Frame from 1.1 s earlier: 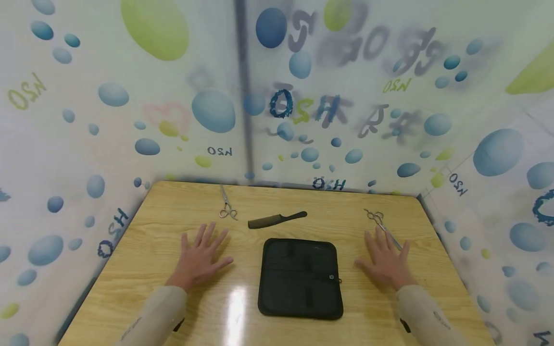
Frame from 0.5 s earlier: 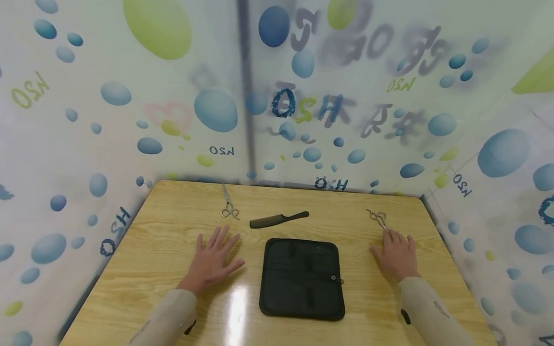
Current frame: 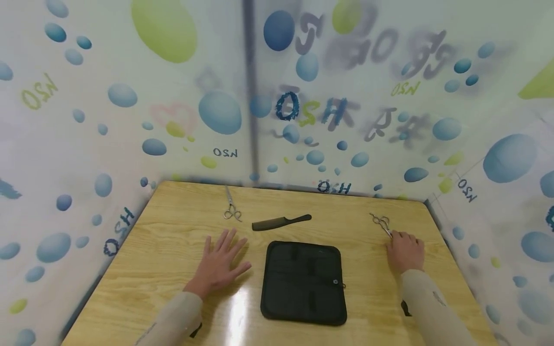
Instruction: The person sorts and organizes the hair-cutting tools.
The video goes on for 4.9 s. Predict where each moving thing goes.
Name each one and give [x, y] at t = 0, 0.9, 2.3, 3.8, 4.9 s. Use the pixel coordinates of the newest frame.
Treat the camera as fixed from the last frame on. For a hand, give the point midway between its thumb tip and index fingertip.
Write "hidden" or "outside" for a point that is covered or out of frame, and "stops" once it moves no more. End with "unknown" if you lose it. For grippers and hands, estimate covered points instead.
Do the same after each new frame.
silver thinning scissors: [388, 232] [387, 232] [378, 238] [314, 244] [293, 262]
right hand: [386, 238] [386, 239] [376, 247] [316, 245] [295, 260]

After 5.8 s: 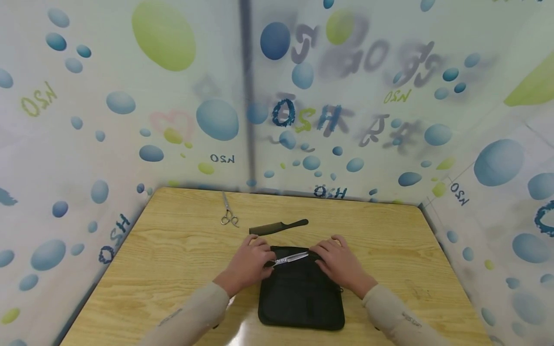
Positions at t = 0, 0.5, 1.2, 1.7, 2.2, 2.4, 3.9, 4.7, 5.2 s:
silver thinning scissors: [280, 261] [265, 257] [260, 260] [262, 262] [264, 262] [264, 261] [277, 259] stops
left hand: [268, 265] [253, 260] [248, 263] [251, 264] [253, 265] [254, 264] [266, 261] [270, 259] [262, 257]
right hand: [308, 256] [321, 261] [327, 266] stops

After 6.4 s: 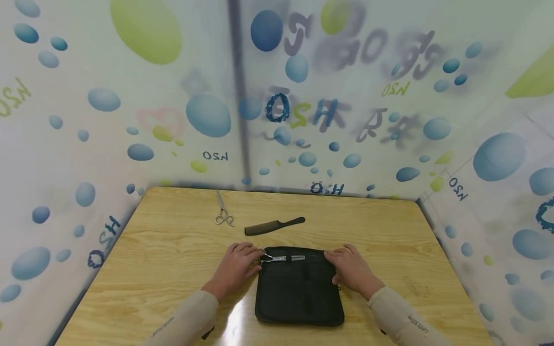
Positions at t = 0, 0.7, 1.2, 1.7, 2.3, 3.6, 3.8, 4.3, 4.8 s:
silver thinning scissors: [280, 259] [281, 258] [281, 258] [283, 258] [287, 258] [292, 258] stops
left hand: [258, 261] [260, 260] [260, 259] [262, 260] [264, 258] [268, 259] [270, 259] stops

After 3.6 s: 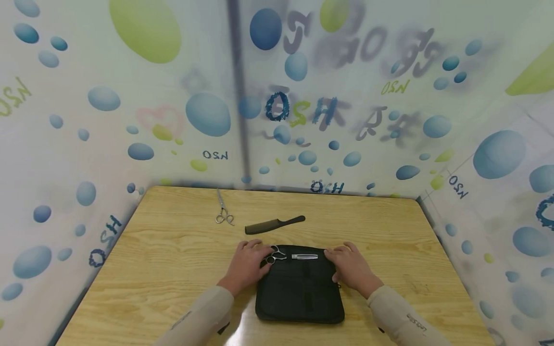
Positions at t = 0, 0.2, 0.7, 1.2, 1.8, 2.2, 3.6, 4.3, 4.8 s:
left hand: [268, 258] [270, 258] [273, 259] [275, 259] [277, 258] [277, 258] [279, 257] [250, 240] [229, 221]

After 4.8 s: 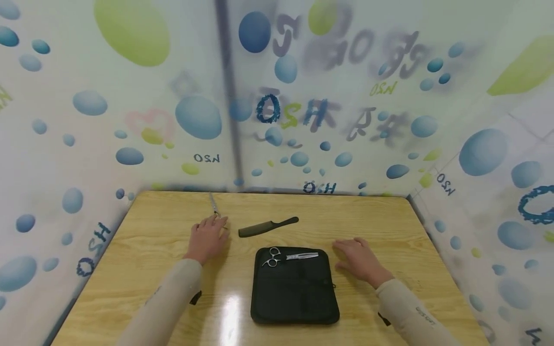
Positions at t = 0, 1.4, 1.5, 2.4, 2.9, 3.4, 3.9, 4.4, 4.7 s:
silver pointed cutting scissors: [216, 210] [217, 223] [218, 227] [210, 238] [207, 242] [222, 240] [243, 243] [268, 251] [277, 250]
left hand: [223, 225] [217, 228] [216, 228] [204, 241] [200, 245] [215, 240] [238, 243] [261, 250] [271, 251]
right hand: [330, 255] [332, 257] [333, 257] [332, 257] [332, 256] [326, 251] [316, 249] [298, 247] [289, 250]

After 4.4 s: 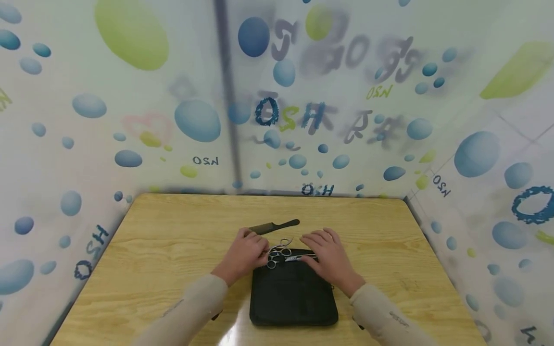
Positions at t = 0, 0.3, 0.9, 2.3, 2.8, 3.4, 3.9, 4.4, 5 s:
silver pointed cutting scissors: [267, 252] [276, 251] [285, 253] [310, 253] [323, 256] [329, 260] [327, 258] [319, 260] [313, 261]
left hand: [260, 251] [270, 253] [277, 254] [258, 265] [253, 279] [255, 279] unknown
right hand: [297, 248] [288, 251] [287, 252] [315, 252] [330, 257] [337, 260] [335, 258] [327, 259] [321, 259]

